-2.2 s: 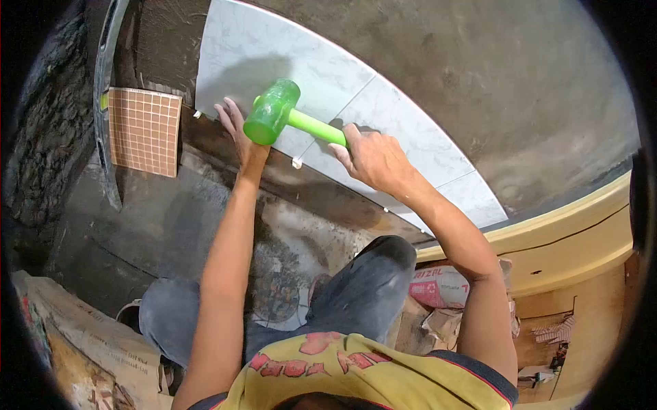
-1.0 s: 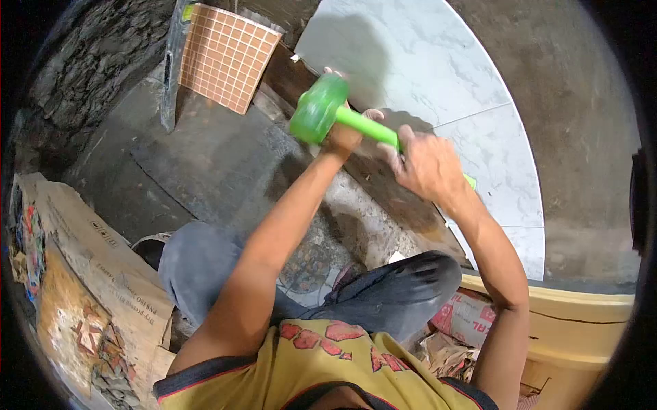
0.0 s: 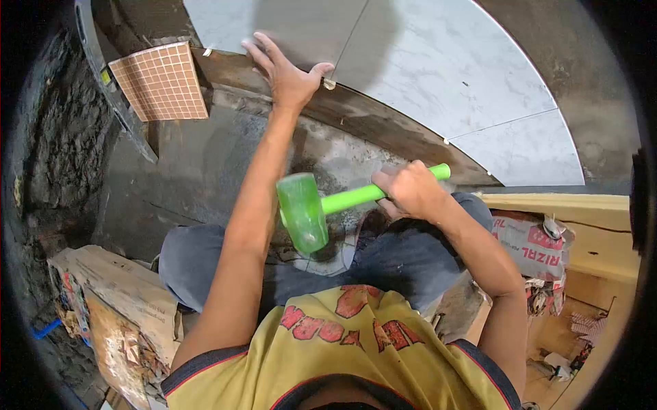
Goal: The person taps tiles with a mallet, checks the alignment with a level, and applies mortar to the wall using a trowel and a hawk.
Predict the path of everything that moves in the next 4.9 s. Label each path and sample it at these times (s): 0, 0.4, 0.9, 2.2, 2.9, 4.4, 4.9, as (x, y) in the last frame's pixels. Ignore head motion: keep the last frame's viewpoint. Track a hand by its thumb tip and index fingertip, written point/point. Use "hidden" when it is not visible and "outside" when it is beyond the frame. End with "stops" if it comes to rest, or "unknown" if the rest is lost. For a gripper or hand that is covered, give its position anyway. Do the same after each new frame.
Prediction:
green rubber mallet: (341, 201) (317, 142) (257, 90) (274, 63) (271, 82) (256, 57) (246, 17)
left hand: (333, 68)/(255, 36) (334, 66)/(260, 36) (294, 55)/(228, 41) (294, 54)/(247, 35) (293, 51)/(241, 35) (292, 39)/(231, 21) (296, 37)/(241, 25)
right hand: (383, 199)/(385, 185) (345, 172)/(358, 159) (286, 106)/(318, 91) (301, 84)/(333, 75) (304, 94)/(341, 83) (290, 71)/(325, 45) (278, 28)/(314, 13)

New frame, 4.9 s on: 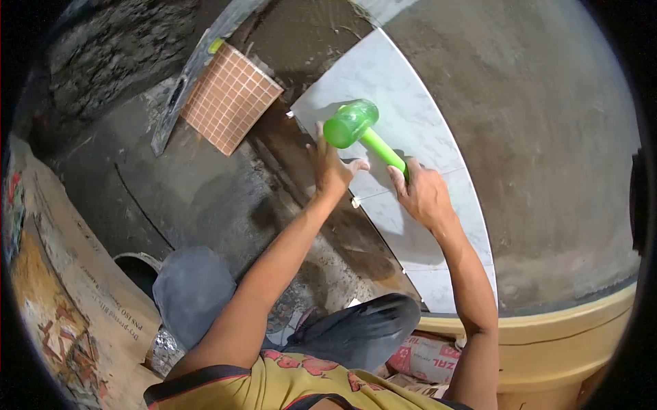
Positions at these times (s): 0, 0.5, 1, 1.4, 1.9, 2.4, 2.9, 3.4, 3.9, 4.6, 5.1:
green rubber mallet: (373, 140) (344, 155) (361, 154) (371, 179) (380, 163) (371, 189) (383, 180) (371, 180) (366, 151) (390, 281) (375, 307)
left hand: (367, 163)/(341, 126) (364, 160)/(341, 134) (369, 165)/(336, 132) (367, 162)/(345, 139) (362, 170)/(337, 137) (356, 170)/(333, 140) (371, 164)/(342, 139) (385, 165)/(365, 147) (366, 160)/(349, 135) (399, 163)/(389, 128) (450, 166)/(462, 156)
right hand: (391, 169)/(408, 173) (370, 173)/(393, 173) (382, 186)/(404, 184) (388, 204)/(409, 199) (398, 193)/(415, 192) (394, 209)/(413, 210) (401, 205)/(421, 207) (396, 206)/(417, 205) (394, 175)/(413, 175) (415, 290)/(422, 279) (394, 305)/(393, 303)

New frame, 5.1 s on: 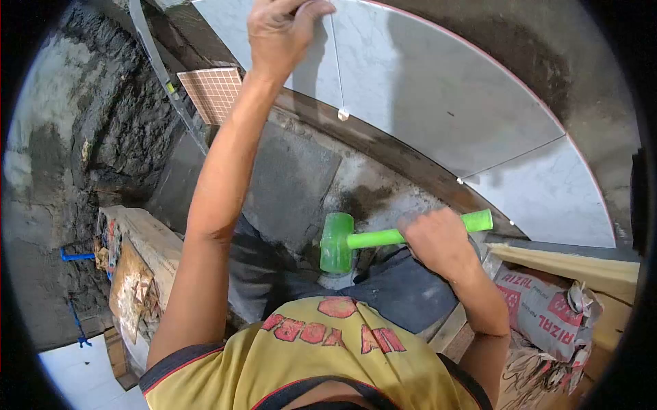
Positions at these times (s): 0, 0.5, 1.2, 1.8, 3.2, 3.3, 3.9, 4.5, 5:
green rubber mallet: (375, 239) (352, 195) (277, 97) (292, 173) (287, 124) (293, 146) (399, 268) (391, 297) (407, 297)
silver spirit level: (168, 88) (168, 88) (168, 88) (168, 88) (168, 88) (168, 88) (106, 95) (313, 139) (397, 149)
left hand: (326, 10)/outside (305, 25)/outside (322, 73)/(287, 51) (313, 86)/(262, 60) (320, 98)/(277, 73) (271, 69)/(256, 61) (99, 73)/(97, 87) (290, 127)/(301, 125) (393, 131)/(388, 133)
right hand: (410, 235)/(411, 232) (387, 213)/(400, 201) (308, 118)/(339, 107) (324, 194)/(344, 180) (310, 154)/(334, 144) (306, 194)/(327, 187) (390, 307)/(404, 303) (414, 325)/(427, 317) (423, 320)/(436, 315)

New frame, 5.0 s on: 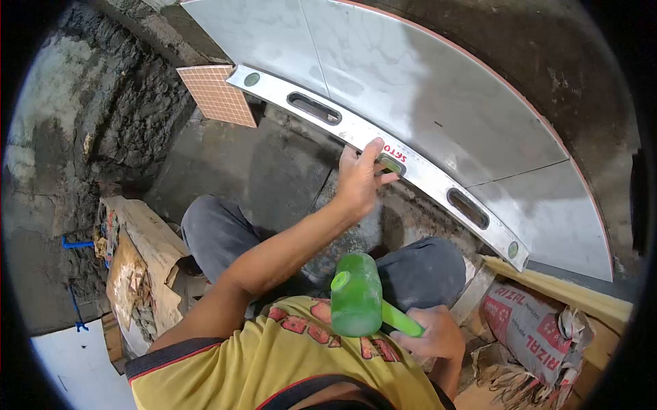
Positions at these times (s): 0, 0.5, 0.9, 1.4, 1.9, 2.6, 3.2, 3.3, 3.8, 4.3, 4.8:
green rubber mallet: (382, 311) (380, 309) (380, 297) (376, 290) (369, 288) (380, 290) (352, 233) (354, 236) (347, 232) (335, 230) (290, 238)
silver spirit level: (386, 156) (387, 157) (387, 159) (397, 112) (400, 80) (400, 82) (414, 97) (418, 88) (415, 88) (104, 93) hidden
left hand: (379, 138)/(377, 139) (380, 136)/(377, 132) (380, 137)/(377, 136) (373, 75)/(379, 76) (378, 40)/(394, 51) (374, 45)/(397, 52) (402, 49)/(397, 58) (409, 35)/(403, 46) (413, 43)/(399, 53) (90, 81)/(98, 79) (85, 78)/(89, 77)
right hand: (395, 336)/(411, 332) (400, 333)/(415, 329) (403, 324)/(419, 321) (394, 319)/(405, 310) (399, 313)/(409, 307) (411, 315)/(419, 312) (388, 269)/(394, 260) (377, 258)/(381, 245) (365, 246)/(367, 237) (369, 250)/(373, 241) (333, 246)/(335, 233)

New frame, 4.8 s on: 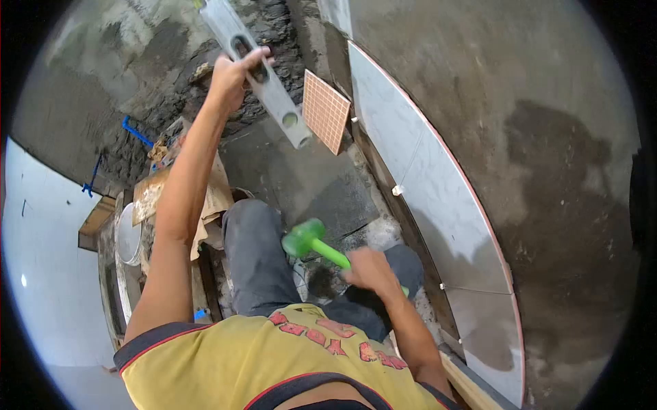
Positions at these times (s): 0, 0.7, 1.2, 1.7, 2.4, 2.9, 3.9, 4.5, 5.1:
green rubber mallet: (323, 250) (343, 229) (340, 228) (333, 226) (337, 227) (334, 226) (336, 237) (334, 234) (329, 233)
silver spirit level: (214, 10) (340, 14) (333, 10) (331, 7) (331, 6) (334, 8) (314, 13) (327, 4) (324, 6)
left hand: (263, 51)/(262, 49) (356, 62)/(349, 52) (352, 59)/(345, 51) (352, 60)/(347, 51) (352, 61)/(349, 53) (352, 61)/(349, 53) (344, 99)/(337, 87) (355, 93)/(348, 80) (353, 93)/(344, 79)
right hand: (347, 272)/(352, 265) (359, 243)/(361, 234) (358, 243)/(358, 235) (357, 243)/(356, 234) (355, 244)/(358, 234) (355, 242)/(355, 233) (356, 253)/(358, 243) (356, 251)/(356, 241) (348, 249)/(350, 235)

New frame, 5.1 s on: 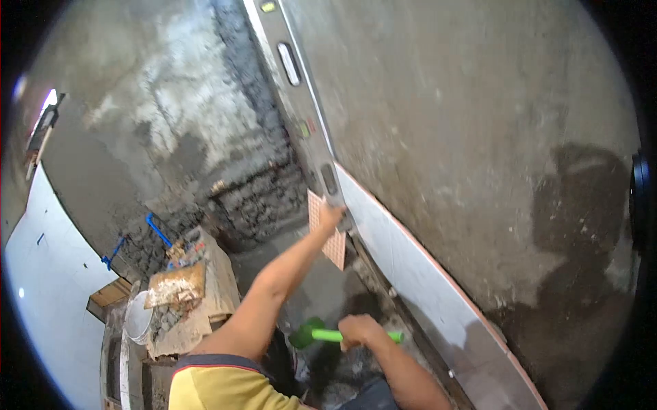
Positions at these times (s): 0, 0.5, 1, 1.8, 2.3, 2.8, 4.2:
green rubber mallet: (325, 335) (326, 336) (324, 338) (316, 314) (197, 256) (164, 293) (181, 293)
silver spirit level: (307, 128) (307, 131) (240, 139) (195, 276) (205, 273) (214, 269) (214, 269)
left hand: (345, 207)/(336, 195) (346, 207)/(337, 194) (297, 210)/(286, 203) (232, 255)/(229, 259) (234, 254)/(233, 260) (278, 276)/(282, 275) (183, 395)/(190, 397)
right hand: (345, 350)/(348, 337) (344, 350)/(350, 339) (343, 347)/(353, 336) (331, 329)/(343, 325) (215, 284)/(221, 278) (184, 297)/(184, 289) (249, 248)/(249, 245)

